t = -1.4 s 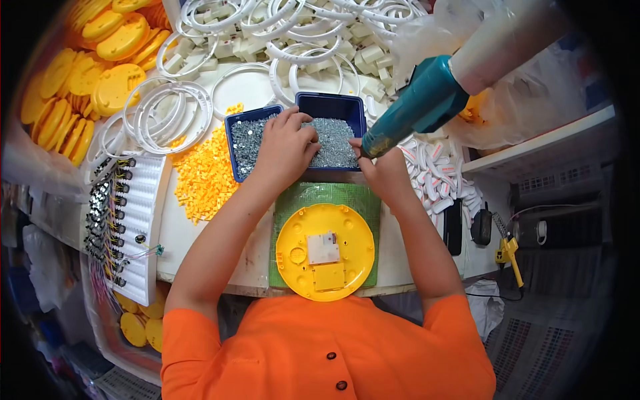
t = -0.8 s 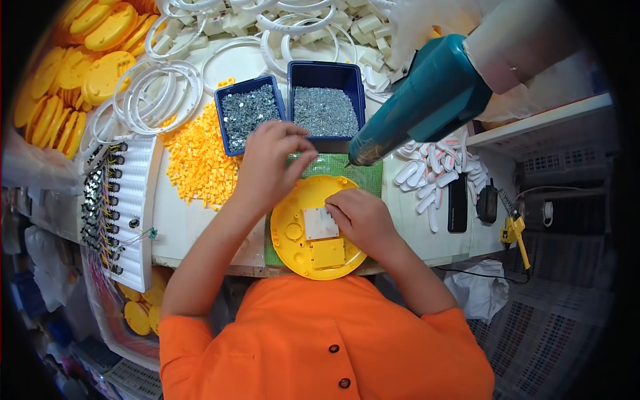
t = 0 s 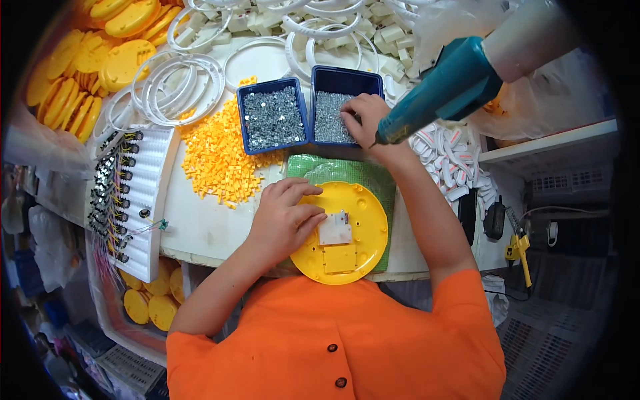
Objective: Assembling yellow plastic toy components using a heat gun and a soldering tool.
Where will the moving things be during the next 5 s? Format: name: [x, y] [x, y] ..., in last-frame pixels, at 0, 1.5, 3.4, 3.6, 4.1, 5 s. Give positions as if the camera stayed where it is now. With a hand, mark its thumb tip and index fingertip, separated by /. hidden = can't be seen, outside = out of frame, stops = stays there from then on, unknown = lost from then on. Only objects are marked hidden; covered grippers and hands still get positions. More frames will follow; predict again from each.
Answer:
teal electric screwdriver: [442, 90] [442, 90] [434, 189] [419, 184] [403, 178] [364, 188]
yellow round housing with white module: [338, 233] [339, 234] [331, 217] stops
left hand: [319, 220]/[317, 214] [319, 247]/[317, 240] [329, 253]/[330, 216] outside [316, 240]/[319, 220] [313, 236]/[319, 227]
right hand: [344, 117]/[345, 112] [380, 215]/[381, 203] [460, 216]/[376, 155] [451, 201]/[366, 150] [436, 193]/[355, 156] [369, 184]/[316, 178]

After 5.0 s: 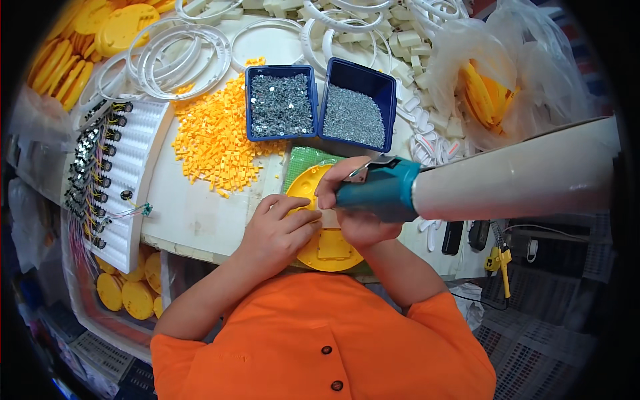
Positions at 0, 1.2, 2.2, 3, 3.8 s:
teal electric screwdriver: [376, 191] [461, 161] [467, 124] stops
small speaker with wires and circuit board: [127, 195] [127, 195] [274, 239] [303, 214] [306, 222]
left hand: [308, 233]/[315, 224] [180, 177]/[168, 168] [272, 248]/[275, 240] [290, 149]/[284, 137] [274, 118]/[271, 114]
right hand: [387, 189]/[326, 175] [490, 200]/[442, 119] [298, 252]/[285, 240] [310, 221]/[311, 212] [491, 156]/[425, 91]

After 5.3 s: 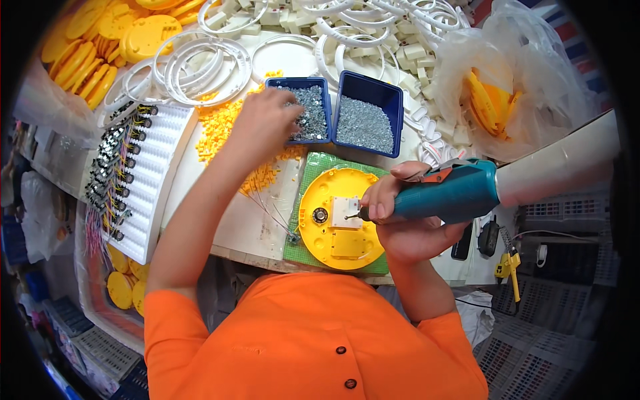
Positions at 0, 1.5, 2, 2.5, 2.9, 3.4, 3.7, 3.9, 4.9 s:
teal electric screwdriver: [440, 194] [393, 181] [390, 179] [405, 182] [416, 192] [418, 192] [413, 190] [406, 189] [397, 180]
left hand: [296, 127]/[300, 114] [321, 240]/[319, 232] [322, 239]/[320, 229] [320, 235]/[321, 226] [321, 228]/[327, 217] [323, 226]/[326, 218] [323, 231]/[326, 223] [320, 236]/[324, 230] [317, 238]/[318, 232]
right hand: [480, 215]/[397, 165] [434, 193]/[351, 154] [431, 192]/[350, 152] [442, 199]/[362, 151] [460, 206]/[367, 156] [464, 213]/[369, 157] [457, 204]/[362, 160] [450, 198]/[351, 170] [438, 200]/[357, 155]

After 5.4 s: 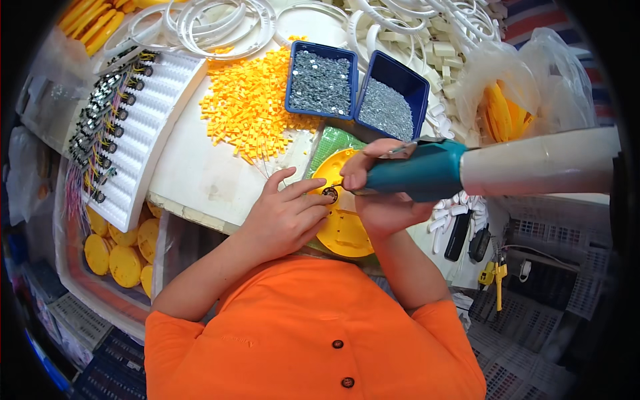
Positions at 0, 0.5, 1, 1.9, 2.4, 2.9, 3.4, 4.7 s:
teal electric screwdriver: [411, 173] [432, 194] [436, 211] [452, 202] [440, 184] [432, 180] [398, 189] [404, 34]
yellow round housing with white module: [348, 203] [350, 203] [352, 203] [351, 203] [363, 191] [362, 191] [358, 191] [362, 186]
small speaker with wires and circuit board: [330, 194] [329, 195] [329, 195] [328, 195] [340, 183] [340, 183] [335, 182] [339, 176]
yellow soldering gun: [500, 278] [500, 278] [500, 278] [500, 278] [500, 278] [500, 278] [500, 278] [493, 292]
left hand: [321, 220]/[322, 213] [319, 217]/[325, 210] [326, 212]/[328, 207] [314, 245]/[313, 219] [328, 229]/[318, 208] [329, 229]/[319, 207] [325, 228]/[317, 205] [311, 209]/[319, 208]
right hand: [453, 192]/[384, 142] [467, 216]/[394, 155] [461, 232]/[398, 182] [488, 223]/[417, 164] [473, 210]/[406, 149] [467, 206]/[398, 147] [423, 198]/[358, 164] [495, 285]/[497, 284]

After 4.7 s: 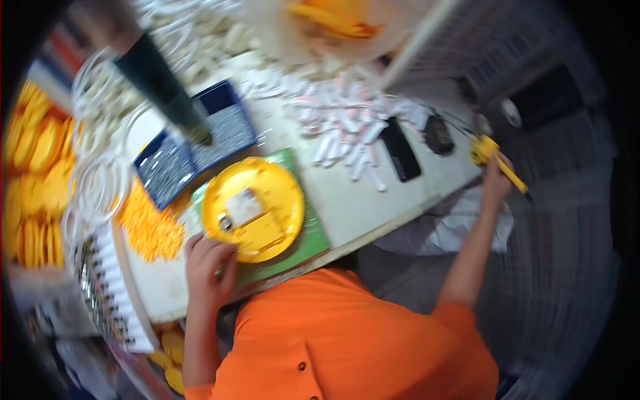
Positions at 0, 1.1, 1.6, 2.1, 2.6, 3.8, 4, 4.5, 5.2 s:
yellow soldering gun: [499, 161] [316, 239] [299, 245] [292, 250] [308, 243] [328, 233] [330, 232] [349, 240] [344, 253]
left hand: [230, 256]/[231, 251] [243, 237]/[237, 236] stops
right hand: [491, 155]/[494, 151] [330, 252]/[331, 231] [313, 259]/[310, 233] [308, 264]/[305, 239] [321, 260]/[323, 230] [339, 251]/[346, 217] [341, 250]/[348, 217] [358, 256]/[365, 226] [350, 268]/[357, 244]

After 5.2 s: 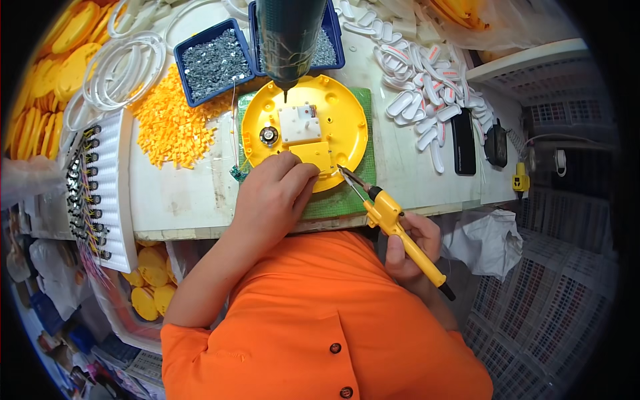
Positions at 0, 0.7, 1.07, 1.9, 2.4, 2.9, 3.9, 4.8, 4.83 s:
yellow round housing with white module: [304, 133] [304, 133] [304, 133] [304, 133] [306, 134] [306, 163] [304, 166] [308, 169] [308, 169]
yellow soldering gun: [392, 221] [387, 221] [389, 221] [408, 204] [393, 127] [384, 150] [370, 164] [375, 197] [376, 197]
left hand: [309, 182]/[310, 175] [318, 175]/[317, 170] [318, 174]/[317, 170] [319, 175]/[317, 170] [241, 158]/[232, 158] [168, 139]/[176, 142] [328, 186]/[323, 182] [305, 151]/[294, 150] [305, 151]/[295, 150]
right hand: [388, 239]/[405, 217] [382, 238]/[400, 216] [386, 240]/[404, 220] [403, 226]/[421, 204] [371, 147]/[383, 122] [366, 172]/[376, 144] [359, 193]/[371, 160] [376, 215]/[383, 183] [376, 215]/[383, 183]

